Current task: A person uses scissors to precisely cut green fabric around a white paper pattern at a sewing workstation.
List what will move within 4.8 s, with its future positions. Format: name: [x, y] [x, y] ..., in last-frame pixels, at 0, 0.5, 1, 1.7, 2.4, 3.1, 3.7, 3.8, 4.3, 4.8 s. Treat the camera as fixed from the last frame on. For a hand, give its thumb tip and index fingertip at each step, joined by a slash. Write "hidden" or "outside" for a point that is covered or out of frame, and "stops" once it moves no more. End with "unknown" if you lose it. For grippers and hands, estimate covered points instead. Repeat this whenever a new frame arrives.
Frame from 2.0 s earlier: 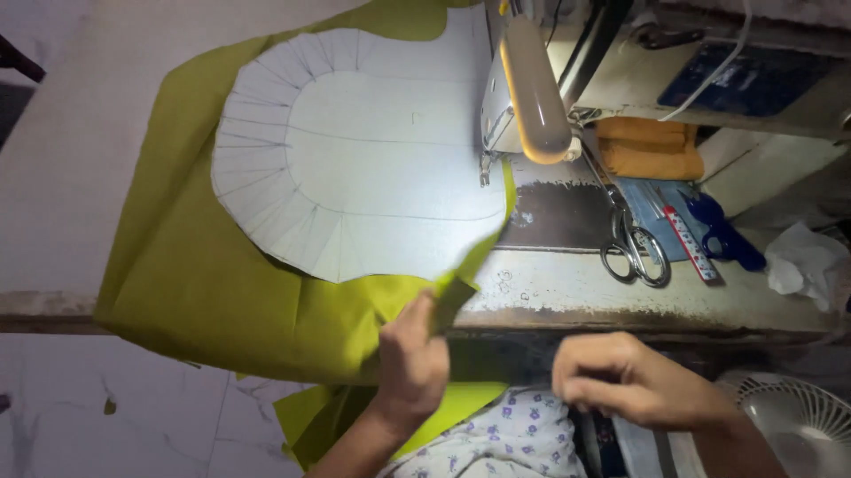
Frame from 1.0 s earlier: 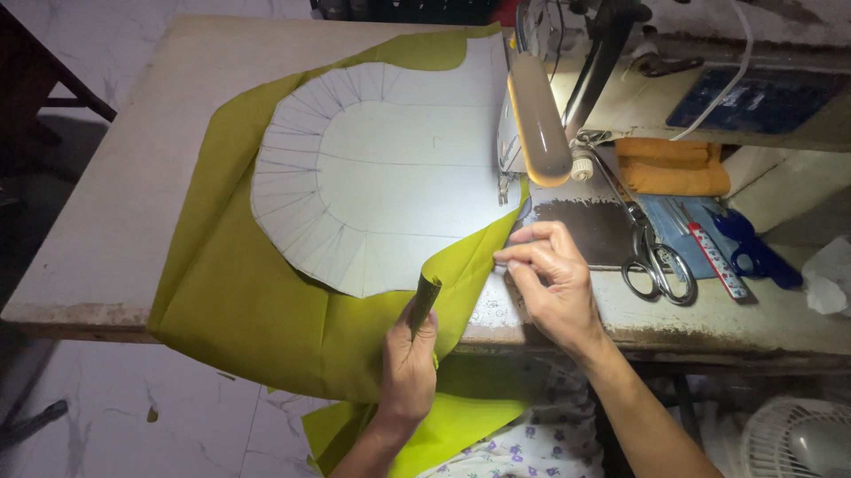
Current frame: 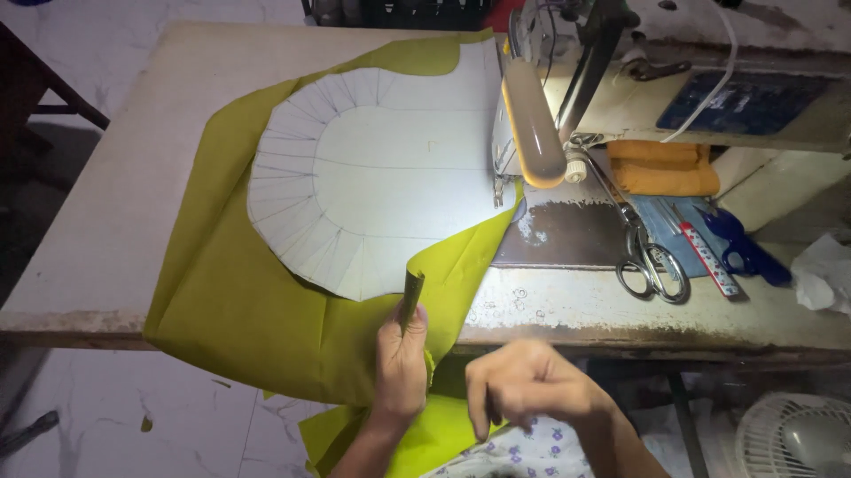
left hand: [417, 304]/[417, 337] [485, 357]/[503, 344] [484, 360]/[502, 346] [487, 365]/[502, 346] [482, 365]/[499, 352] [498, 364]/[504, 356] stops
right hand: [506, 391]/[519, 415] [565, 291]/[552, 291] [520, 298]/[517, 296] [511, 289]/[509, 286] [511, 292]/[500, 287] [525, 293]/[520, 291] [533, 291]/[544, 298] [532, 289]/[535, 295] [525, 298]/[531, 307] [529, 287]/[519, 283]

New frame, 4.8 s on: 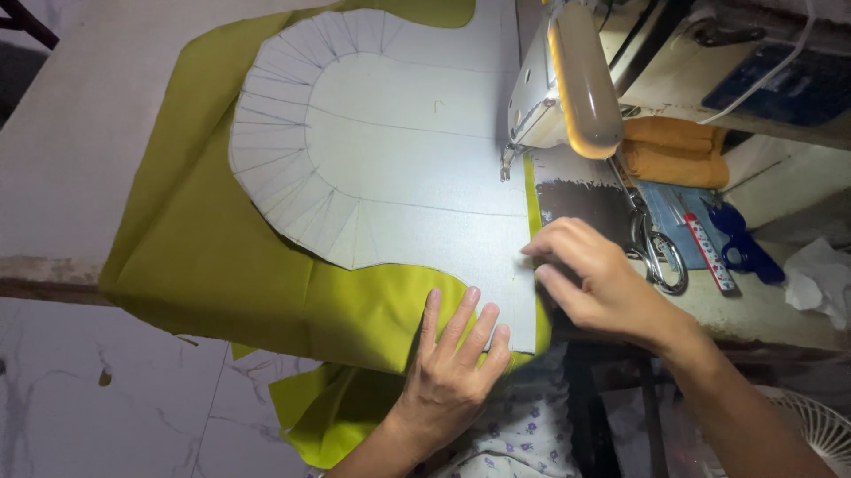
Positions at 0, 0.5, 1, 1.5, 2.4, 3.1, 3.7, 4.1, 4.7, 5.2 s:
left hand: [497, 343]/[501, 337] [497, 343]/[502, 337] [491, 346]/[496, 338] [492, 347]/[498, 338] [491, 349]/[501, 335] [464, 338]/[492, 297] [427, 276]/[449, 274] [430, 282]/[422, 318] [440, 289]/[440, 329] [435, 287]/[426, 330]
right hand: [539, 267]/[529, 262] [543, 284]/[547, 291] [533, 285]/[539, 296] [513, 277]/[520, 282] [518, 308]/[514, 316] [566, 419]/[573, 416] [503, 270]/[490, 271] [496, 277]/[483, 274] [466, 286]/[467, 288] [490, 282]/[496, 278]

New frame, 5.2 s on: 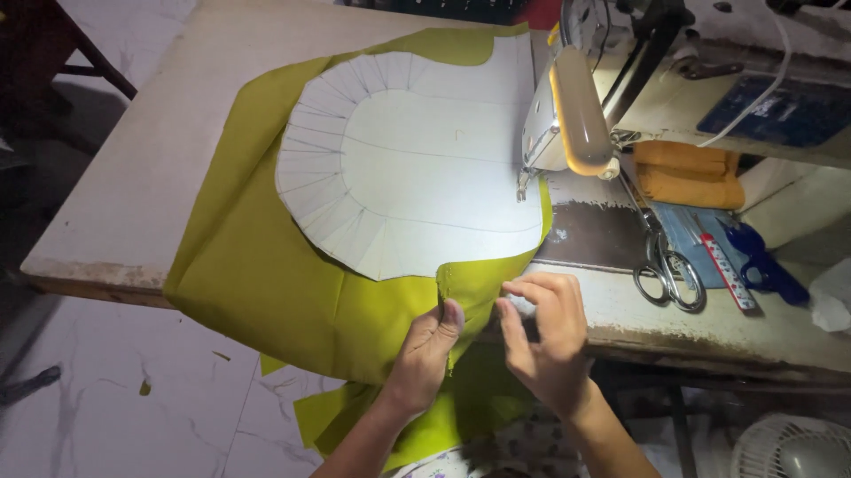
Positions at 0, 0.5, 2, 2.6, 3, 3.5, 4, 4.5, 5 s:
green fabric with white paper pattern attached: [366, 208] [377, 207] [388, 210] [382, 221] [382, 219] [384, 215] [378, 215] [385, 217] [382, 210]
left hand: [456, 301]/[447, 342] [490, 342]/[497, 309] [514, 283]/[512, 231] [532, 313]/[532, 248] [533, 318]/[530, 248] [525, 305]/[514, 241] [447, 210]/[430, 162] [425, 219]/[422, 178] [504, 290]/[516, 238]
right hand: [507, 296]/[513, 293] [585, 361]/[582, 340] [536, 390]/[529, 386] [543, 392]/[538, 391] [541, 398]/[538, 397] [561, 408]/[544, 385] [548, 408]/[541, 382] [551, 415]/[548, 384] [559, 396]/[542, 382]

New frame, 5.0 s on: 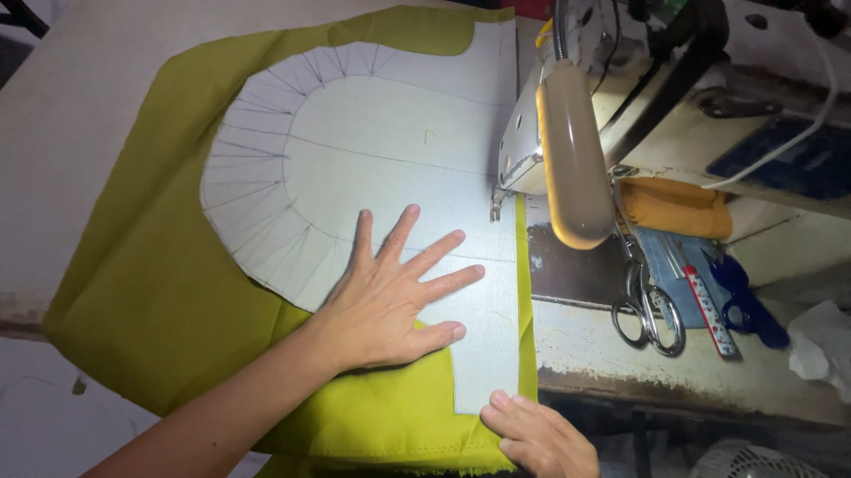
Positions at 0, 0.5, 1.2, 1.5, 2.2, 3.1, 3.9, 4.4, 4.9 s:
green fabric with white paper pattern attached: [319, 236] [320, 219] [322, 177] [326, 153] [332, 116] [340, 110] [340, 102] stops
left hand: [465, 332]/[482, 269] [462, 312]/[481, 253] [466, 260]/[483, 206] [470, 229]/[484, 179] [473, 181]/[481, 138] [483, 223]/[490, 178] [479, 194]/[486, 156] [478, 195]/[486, 155] [481, 187]/[490, 144]
right hand: [518, 474]/[501, 447] [504, 441]/[501, 436] [509, 340]/[495, 344] [501, 313]/[493, 298] [499, 253]/[491, 239] [495, 265]/[490, 256] [690, 286]/[649, 272] unknown

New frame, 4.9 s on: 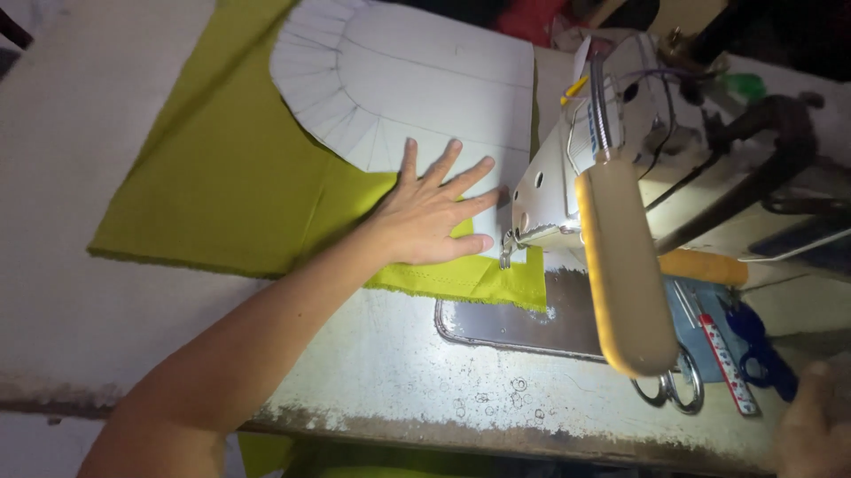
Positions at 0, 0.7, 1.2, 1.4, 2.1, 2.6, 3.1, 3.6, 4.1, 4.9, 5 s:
green fabric with white paper pattern attached: [343, 143] [331, 145] [333, 142] [331, 141] [308, 160] [196, 236] [181, 259] [169, 270] [152, 271] [56, 276] [9, 241]
large silver metal scissors: [672, 372] [672, 372] [672, 372] [672, 372] [672, 372] [653, 326] [647, 388] [545, 431] [551, 426] [588, 407] [633, 384]
left hand: [494, 242]/[501, 191] [471, 213]/[475, 170] [472, 214]/[479, 173] [470, 214]/[477, 173] [463, 251]/[477, 209] [412, 317]/[416, 273] [438, 397]/[438, 378] [427, 400]/[438, 388] [387, 340]/[393, 358] [10, 308]/[65, 247] outside
right hand: [821, 363]/[816, 383] [813, 374]/outside [790, 367]/[807, 365] [699, 348]/[711, 327] [804, 341]/[697, 309] [664, 373]/[674, 363] [647, 410]/[632, 354] [580, 477]/[543, 407] [614, 472]/[558, 407] [599, 453]/[592, 396] [620, 413]/[628, 392]

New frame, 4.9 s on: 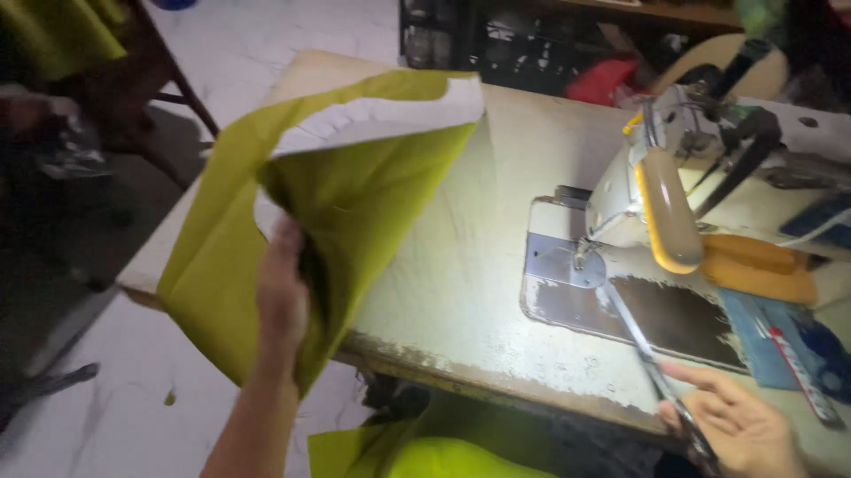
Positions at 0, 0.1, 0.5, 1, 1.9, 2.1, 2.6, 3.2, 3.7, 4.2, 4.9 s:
green fabric with white paper pattern attached: [312, 212] [284, 196] [301, 200] [85, 256] [223, 268] [215, 267] [223, 268] [213, 301] [146, 375] [215, 330] [344, 342]
large silver metal scissors: [654, 365] [695, 353] [702, 336] stops
left hand: [294, 224]/[315, 199] [194, 217]/[201, 192] [157, 253]/[166, 254] unknown
right hand: [666, 411]/[659, 366] [686, 386]/[693, 368] [567, 345]/[577, 289] [448, 315]/[454, 304] [535, 295]/[537, 291] [544, 293]/[548, 292] [511, 284]/[513, 255] [414, 257]/[413, 221] [397, 232]/[408, 227] [394, 284]/[383, 258] [520, 305]/[502, 294]

